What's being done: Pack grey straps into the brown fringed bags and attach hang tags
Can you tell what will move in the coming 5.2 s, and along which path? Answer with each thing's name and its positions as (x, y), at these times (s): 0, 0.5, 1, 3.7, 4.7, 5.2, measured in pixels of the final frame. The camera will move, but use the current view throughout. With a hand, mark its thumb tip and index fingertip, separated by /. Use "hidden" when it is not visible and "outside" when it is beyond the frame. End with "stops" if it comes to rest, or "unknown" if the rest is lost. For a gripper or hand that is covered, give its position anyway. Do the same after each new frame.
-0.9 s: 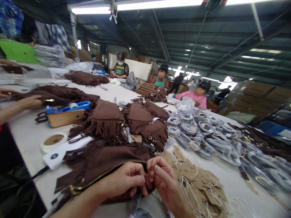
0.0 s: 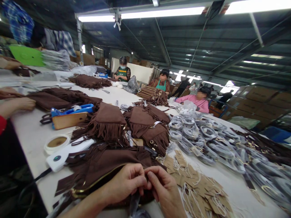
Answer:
brown fringed bag: (113, 167) (112, 166) (112, 166) (107, 182) (113, 172) (112, 172)
grey plastic-wrapped strap: (137, 209) (137, 208) (137, 208) hidden outside outside
left hand: (149, 181)/(143, 184) (143, 176)/(143, 182) (142, 174)/(141, 182) outside unknown
right hand: (149, 171)/(145, 175) (147, 174)/(142, 177) (147, 175)/(142, 181) (85, 213)/(79, 204) (82, 213)/(81, 205) (163, 208)/(159, 206)

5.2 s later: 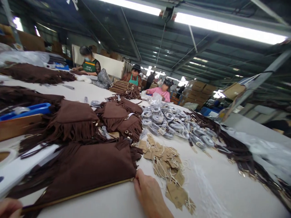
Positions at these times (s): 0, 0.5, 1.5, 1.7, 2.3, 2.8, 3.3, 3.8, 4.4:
brown fringed bag: (86, 170) (87, 170) (86, 169) (87, 171) (92, 168) (92, 168) (92, 168) (94, 164) (93, 162)
kraft paper hang tag: hidden hidden (178, 204) (182, 194) (192, 181) (195, 177) (190, 208) (179, 205) hidden
right hand: (139, 181)/(136, 181) (171, 167)/(169, 172) (174, 189)/(174, 192) (180, 182)/(185, 186) (179, 169)/(176, 163) (181, 161)/(177, 157) (176, 193)/(172, 186) (153, 172)/(155, 180) (140, 187)/(138, 191)

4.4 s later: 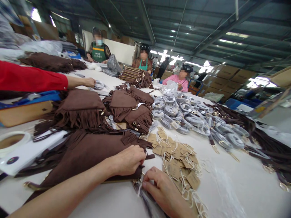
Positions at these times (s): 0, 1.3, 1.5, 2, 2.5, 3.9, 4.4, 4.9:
left hand: (139, 162)/(140, 168) (141, 173)/(142, 177) (142, 173)/(140, 176) (147, 165)/(141, 173) (139, 178)/(142, 178) (138, 178)/(140, 174) (141, 177)/(144, 176) (145, 157)/(143, 162)
right hand: (145, 184)/(143, 188) (153, 167)/(153, 174) (151, 167)/(149, 174) (149, 165)/(148, 173) (150, 169)/(149, 175) (147, 174)/(145, 179) (143, 173)/(143, 179) (150, 164)/(148, 165)

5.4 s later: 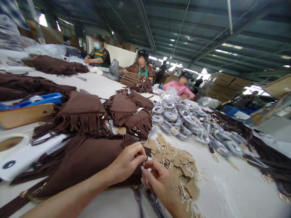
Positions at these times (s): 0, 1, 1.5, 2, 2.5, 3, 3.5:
brown fringed bag: (89, 162) (97, 157) (88, 161) stops
kraft paper hang tag: hidden hidden (147, 188) (151, 185) (133, 186) (142, 170) (146, 171)
left hand: (143, 157)/(142, 161) (143, 168)/(141, 168) (140, 161)/(139, 160) (143, 168)/(149, 169) (144, 172)/(153, 168) (146, 170)/(150, 165) (141, 172)/(152, 171)
right hand: (143, 168)/(144, 172) (145, 164)/(145, 163) (151, 192)/(146, 171) (153, 178)/(154, 180) (145, 181)/(139, 181) (146, 169)/(144, 175) (148, 163)/(149, 173)

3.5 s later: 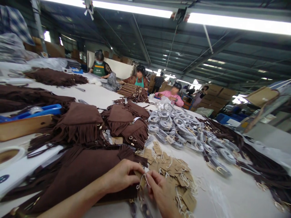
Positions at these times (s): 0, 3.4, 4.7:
brown fringed bag: (86, 173) (115, 145) (103, 173)
grey plastic-wrapped strap: (146, 210) hidden outside
left hand: (137, 183)/(148, 180) (61, 158)/(97, 150) (63, 184)/(69, 192)
right hand: (144, 173)/(145, 184) (112, 101)/(112, 111) (98, 207)/(98, 216)

